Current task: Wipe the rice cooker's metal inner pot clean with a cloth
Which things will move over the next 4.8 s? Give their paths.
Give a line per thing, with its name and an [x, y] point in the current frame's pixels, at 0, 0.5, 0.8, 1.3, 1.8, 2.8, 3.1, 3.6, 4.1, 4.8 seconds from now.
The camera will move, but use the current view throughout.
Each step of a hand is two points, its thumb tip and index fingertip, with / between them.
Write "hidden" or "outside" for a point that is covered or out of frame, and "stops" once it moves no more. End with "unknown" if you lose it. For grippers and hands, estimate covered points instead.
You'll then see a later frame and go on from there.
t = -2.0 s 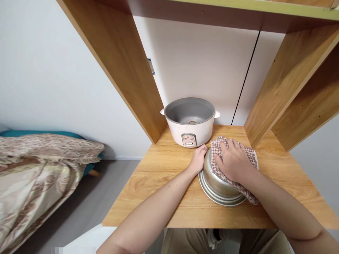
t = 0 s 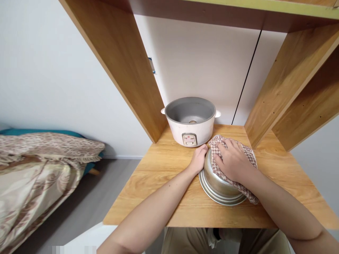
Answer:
right hand: [216, 153]/[217, 147] [216, 154]/[216, 146] [215, 154]/[216, 143] [215, 154]/[215, 144] [216, 153]/[218, 143] [216, 153]/[223, 148] [216, 153]/[223, 148] [216, 153]/[222, 147] [215, 155]/[221, 140] [215, 154]/[222, 140]

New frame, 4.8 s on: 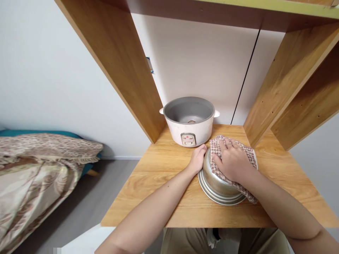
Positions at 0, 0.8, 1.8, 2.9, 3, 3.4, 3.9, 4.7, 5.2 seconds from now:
right hand: [214, 154]/[221, 140] [214, 153]/[221, 146] [214, 155]/[216, 141] [214, 153]/[216, 152] [214, 153]/[216, 152] [214, 153]/[215, 150] [214, 153]/[216, 146] [215, 152]/[220, 151] [214, 152]/[219, 152]

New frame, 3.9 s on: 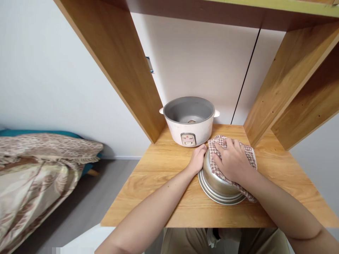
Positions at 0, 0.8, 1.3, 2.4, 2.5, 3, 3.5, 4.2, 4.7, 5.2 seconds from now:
left hand: [207, 148]/[208, 152] [207, 147]/[209, 152] [207, 147]/[209, 151] [207, 146]/[213, 144] stops
right hand: [214, 153]/[216, 146] [215, 152]/[220, 151] [214, 152]/[219, 152] [213, 153]/[216, 154] stops

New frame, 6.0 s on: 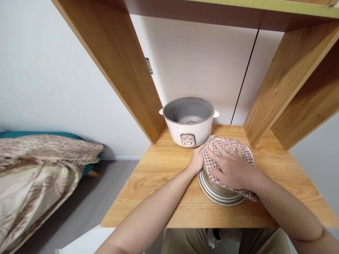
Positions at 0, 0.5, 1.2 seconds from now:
right hand: [210, 168]/[207, 149] [210, 175]/[203, 153] [208, 173]/[203, 154]

